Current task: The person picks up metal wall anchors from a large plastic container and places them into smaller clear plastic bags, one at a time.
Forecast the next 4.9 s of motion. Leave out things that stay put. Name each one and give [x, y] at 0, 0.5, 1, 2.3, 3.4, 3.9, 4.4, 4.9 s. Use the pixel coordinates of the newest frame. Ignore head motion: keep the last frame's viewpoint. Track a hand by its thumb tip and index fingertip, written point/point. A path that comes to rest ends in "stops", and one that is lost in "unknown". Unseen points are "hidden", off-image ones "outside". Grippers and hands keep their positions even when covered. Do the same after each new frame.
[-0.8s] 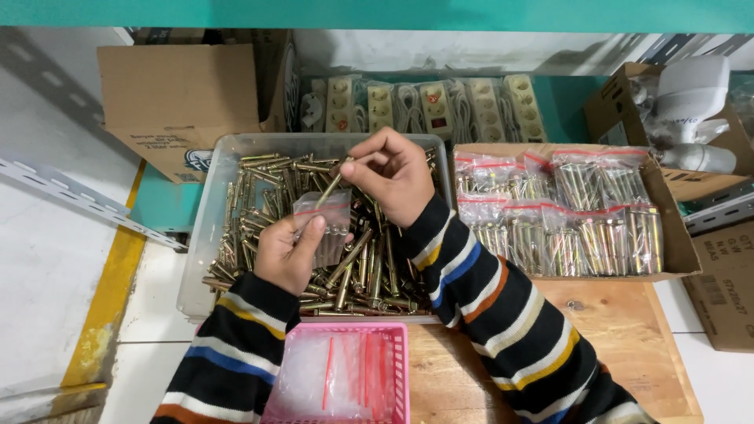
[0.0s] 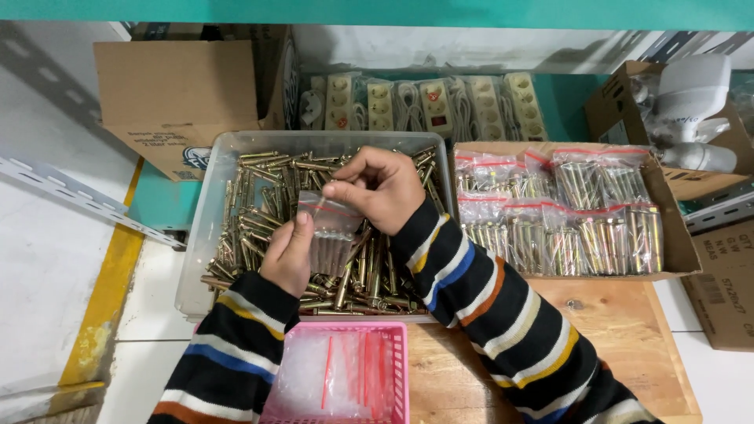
small clear zip bag of anchors: [326, 232] [324, 235] [326, 216] [315, 216] [337, 229] [340, 234] [341, 230] [344, 240]
left hand: [303, 211]/[316, 246] [293, 208]/[324, 227] [336, 241]/[335, 226] [317, 211]/[337, 207] [334, 220]/[342, 229] [335, 224]/[341, 233] [339, 220]/[353, 224] [337, 231]/[352, 236]
right hand: [325, 191]/[336, 174] [317, 225]/[309, 215] [324, 196]/[320, 196] [339, 180]/[338, 183] [327, 199]/[330, 197] [326, 202]/[329, 200] [324, 199]/[327, 198] [317, 208]/[324, 206]

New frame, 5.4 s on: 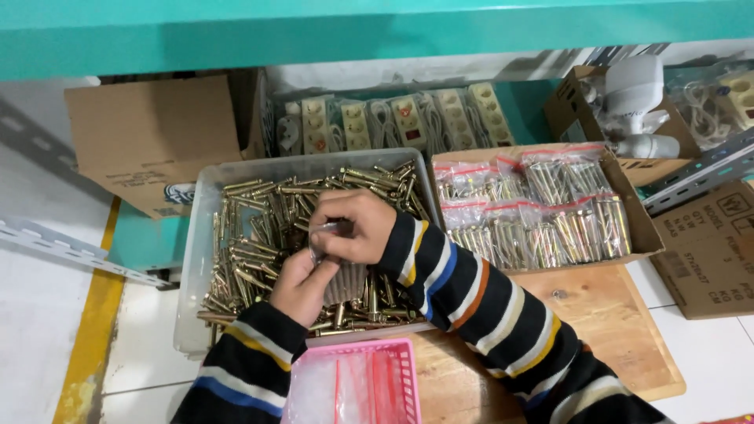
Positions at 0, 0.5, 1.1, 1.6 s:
small clear zip bag of anchors: [342, 264] [341, 266] [324, 256] [319, 248]
left hand: [334, 258]/[341, 267] [339, 264]/[343, 273] [321, 251]/[332, 249] [319, 243]/[324, 230]
right hand: [310, 238]/[319, 237] [310, 241]/[319, 242] [319, 228]/[324, 226] [323, 216]/[326, 218]

